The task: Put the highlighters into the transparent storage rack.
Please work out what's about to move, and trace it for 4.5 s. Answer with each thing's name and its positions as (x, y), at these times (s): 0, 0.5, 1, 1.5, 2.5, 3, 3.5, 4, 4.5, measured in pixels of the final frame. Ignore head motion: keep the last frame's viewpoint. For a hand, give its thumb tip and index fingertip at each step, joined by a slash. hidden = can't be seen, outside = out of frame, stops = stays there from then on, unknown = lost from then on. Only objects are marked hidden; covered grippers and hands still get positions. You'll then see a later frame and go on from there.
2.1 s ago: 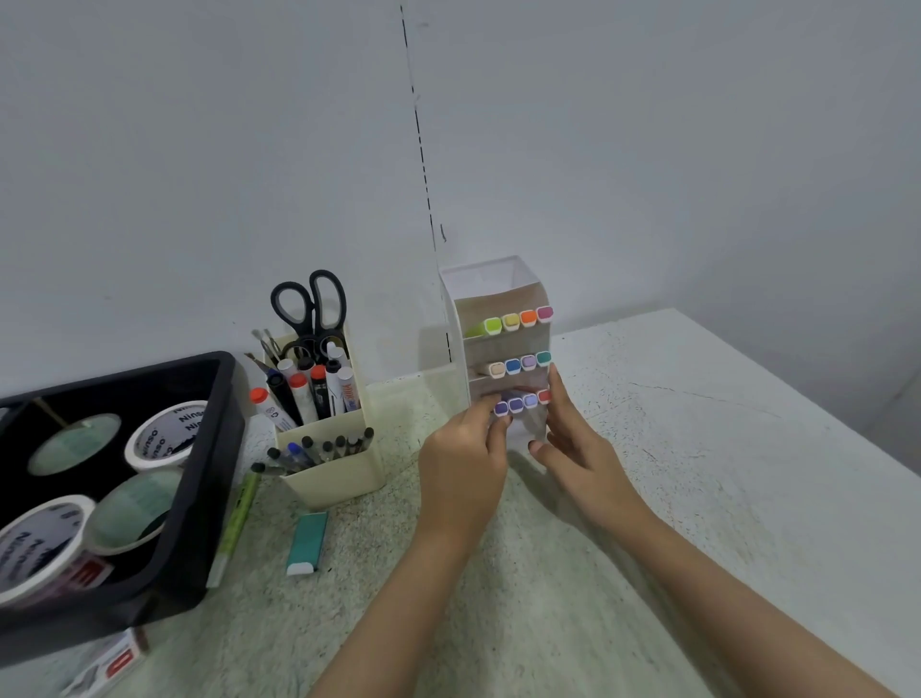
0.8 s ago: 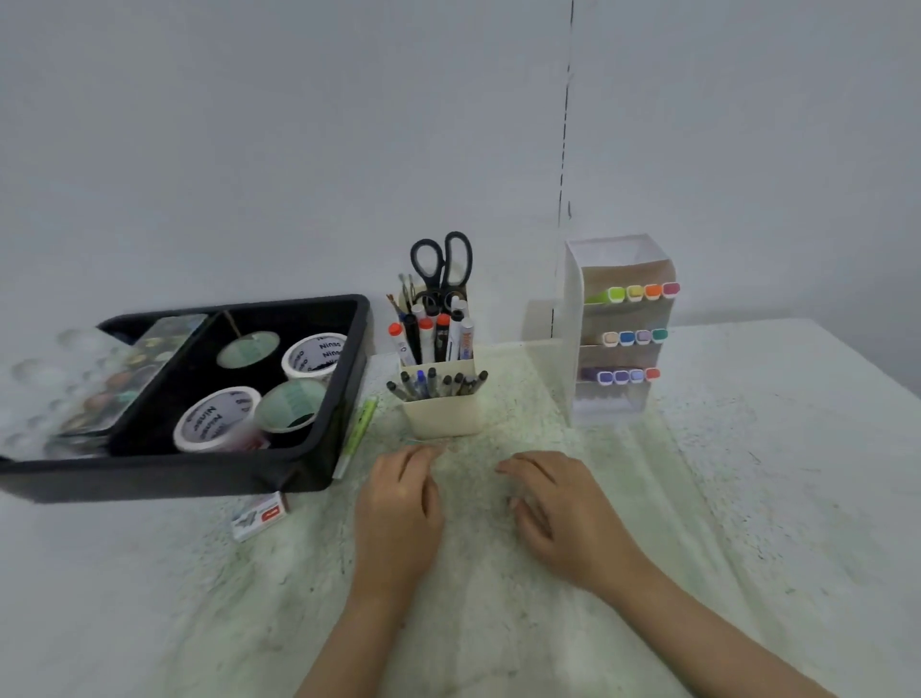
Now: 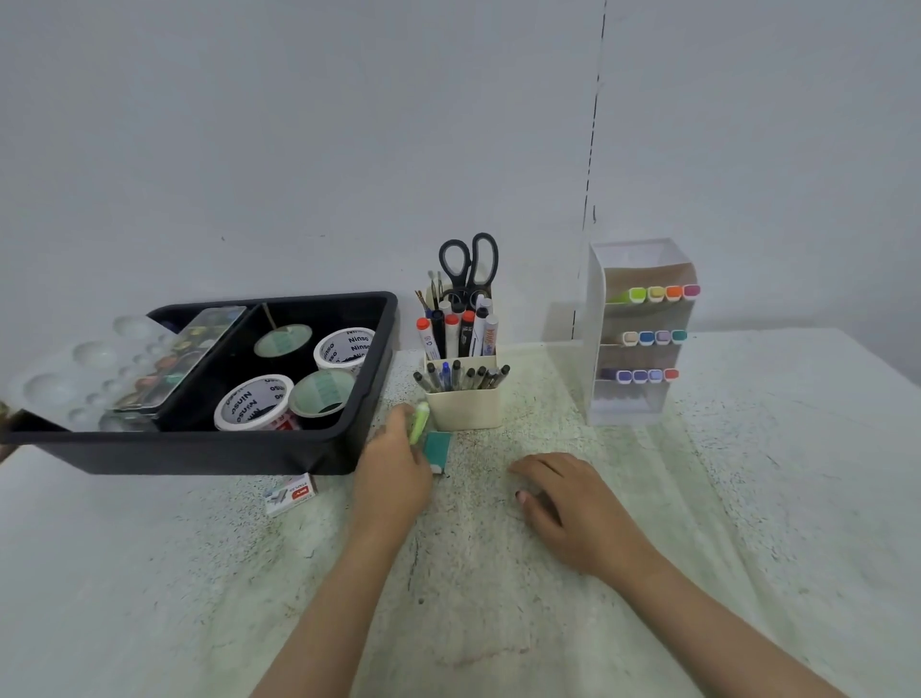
light green highlighter: (416, 427) (523, 454) (620, 376) (661, 265) (616, 297) (608, 295) stops
left hand: (414, 445)/(414, 411) (500, 476)/(505, 428) (567, 403)/(575, 349) (602, 316)/(604, 245) (609, 320)/(608, 252) (601, 363)/(602, 300) (619, 362)/(602, 279) (618, 366)/(607, 278) (601, 396)/(586, 318)
right hand: (522, 492)/(508, 471) (539, 450)/(537, 412) (653, 366)/(659, 344) (696, 255)/(688, 235) (640, 305)/(622, 274) (657, 351)/(696, 289) (640, 336)/(685, 266) (630, 338)/(651, 271) (635, 359)/(663, 290)

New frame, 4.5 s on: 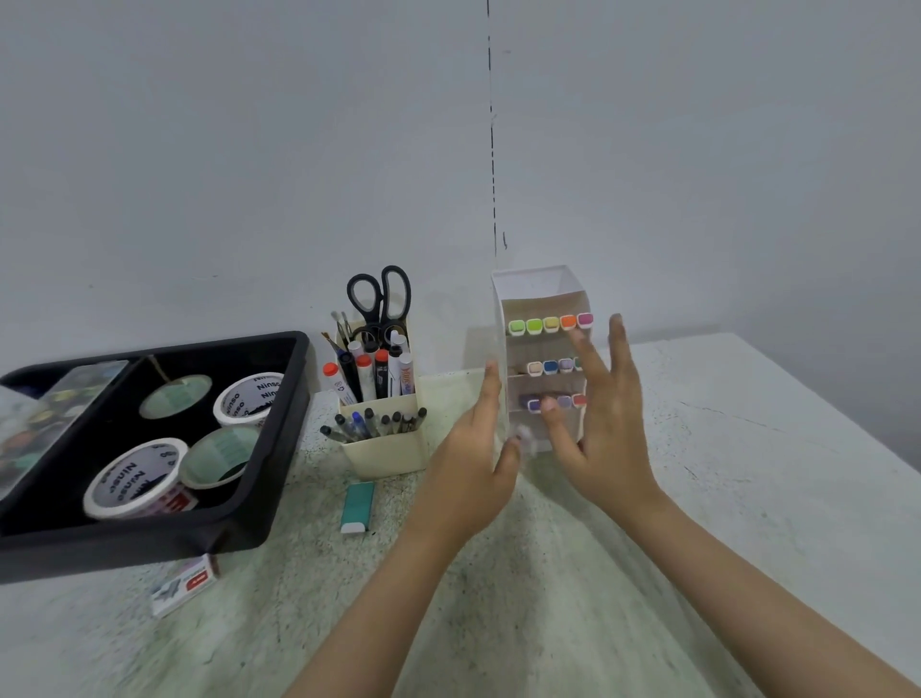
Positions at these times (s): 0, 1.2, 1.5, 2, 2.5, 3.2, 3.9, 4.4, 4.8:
teal staple box: (357, 507) (380, 534) (441, 547) (490, 548) (490, 547) (486, 550) (507, 530) (547, 484) (562, 437)
white and red staple box: (183, 586) (259, 598) (348, 569) (424, 550) hidden hidden (408, 549) (449, 516) (511, 459)
left hand: (520, 433)/(497, 354) (271, 600)/(263, 563) (361, 567)/(360, 532) (457, 549)/(459, 508) (477, 558)/(484, 520) (478, 562)/(479, 523) (412, 572)/(421, 515) (450, 534)/(455, 494) (520, 468)/(517, 451)
right hand: (548, 393)/(567, 323) (402, 541)/(387, 529) (476, 548)/(449, 520) (522, 560)/(509, 522) (514, 561)/(510, 537) (502, 572)/(511, 483) (518, 540)/(508, 513) (545, 501)/(553, 481) (554, 441)/(566, 435)

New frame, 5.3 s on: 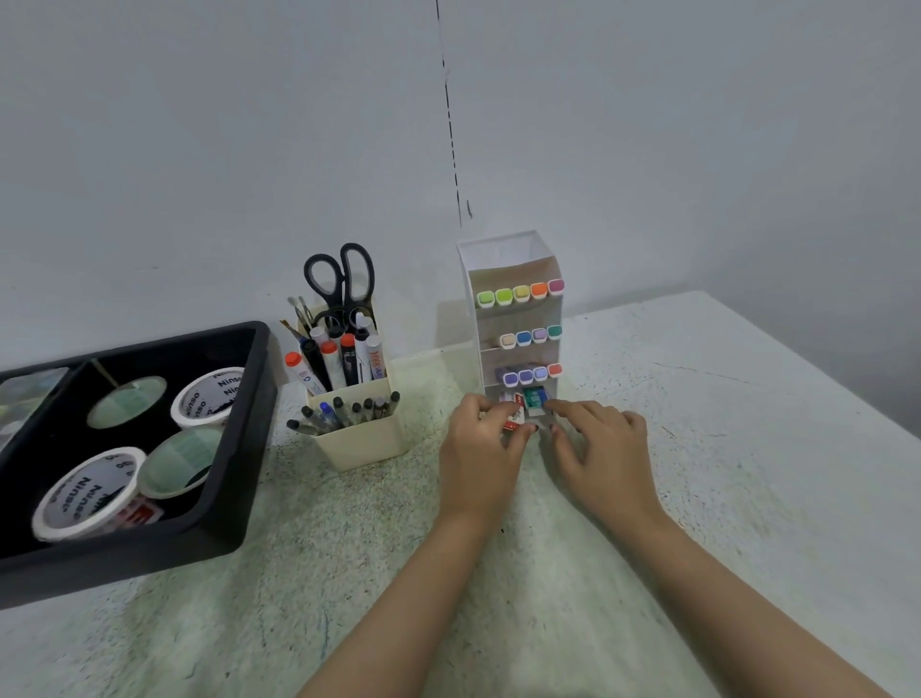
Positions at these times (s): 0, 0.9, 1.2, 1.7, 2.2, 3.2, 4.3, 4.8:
teal staple box: (535, 402) (532, 394) (483, 407) stops
white and red staple box: (512, 412) (505, 403) (458, 417) stops
translucent storage rack: (514, 327) (514, 327) (514, 327) (508, 330) (464, 345) stops
left hand: (531, 426)/(516, 407) (501, 430)/(498, 405) (507, 408)/(473, 356) (516, 401)/(469, 341) (481, 412)/(426, 356) (453, 430)/(423, 381) (337, 490)/(310, 427) (340, 507)/(316, 432)
right hand: (554, 425)/(543, 404) (545, 432)/(538, 406) (562, 379)/(577, 329) (529, 370)/(555, 312) (490, 393)/(512, 326) (483, 397)/(498, 330) (365, 480)/(386, 402) (361, 490)/(384, 413)

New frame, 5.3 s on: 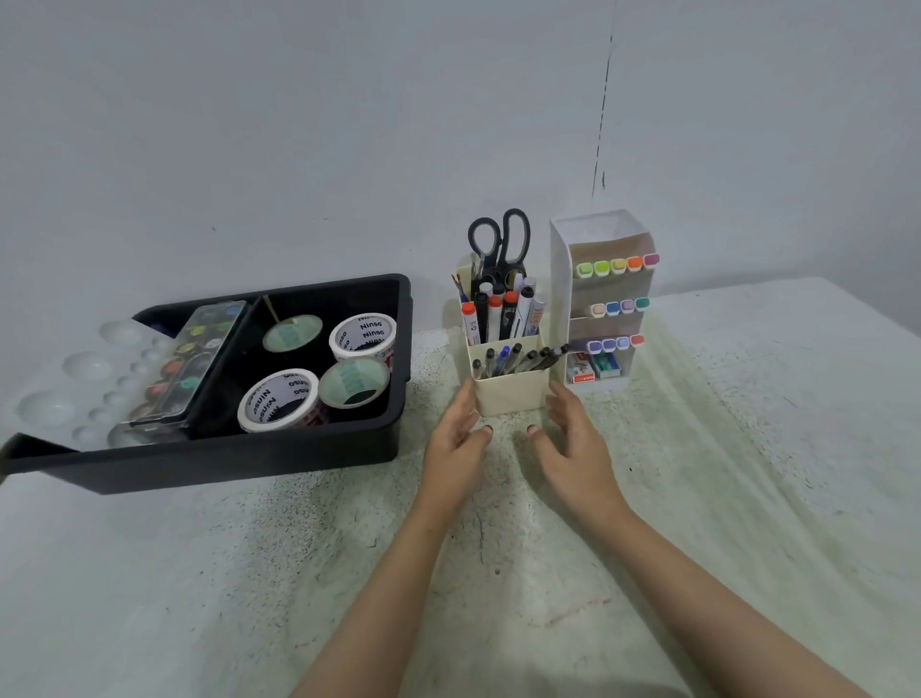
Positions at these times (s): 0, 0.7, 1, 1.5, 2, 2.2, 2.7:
black tray with tape and paints: (245, 380) (245, 380) (261, 385) (264, 383) (276, 384) (289, 383) (304, 382)
left hand: (486, 429)/(475, 372) (105, 474)/(74, 463) (47, 452)/(3, 440) (60, 453)/outside (77, 452)/(12, 424) (91, 452)/(30, 419) (108, 453)/(48, 417)
right hand: (528, 425)/(544, 375) (403, 405)/(396, 379) (382, 400)/(383, 362) (387, 396)/(404, 352) (406, 398)/(420, 352) (420, 398)/(436, 351) (443, 397)/(456, 352)

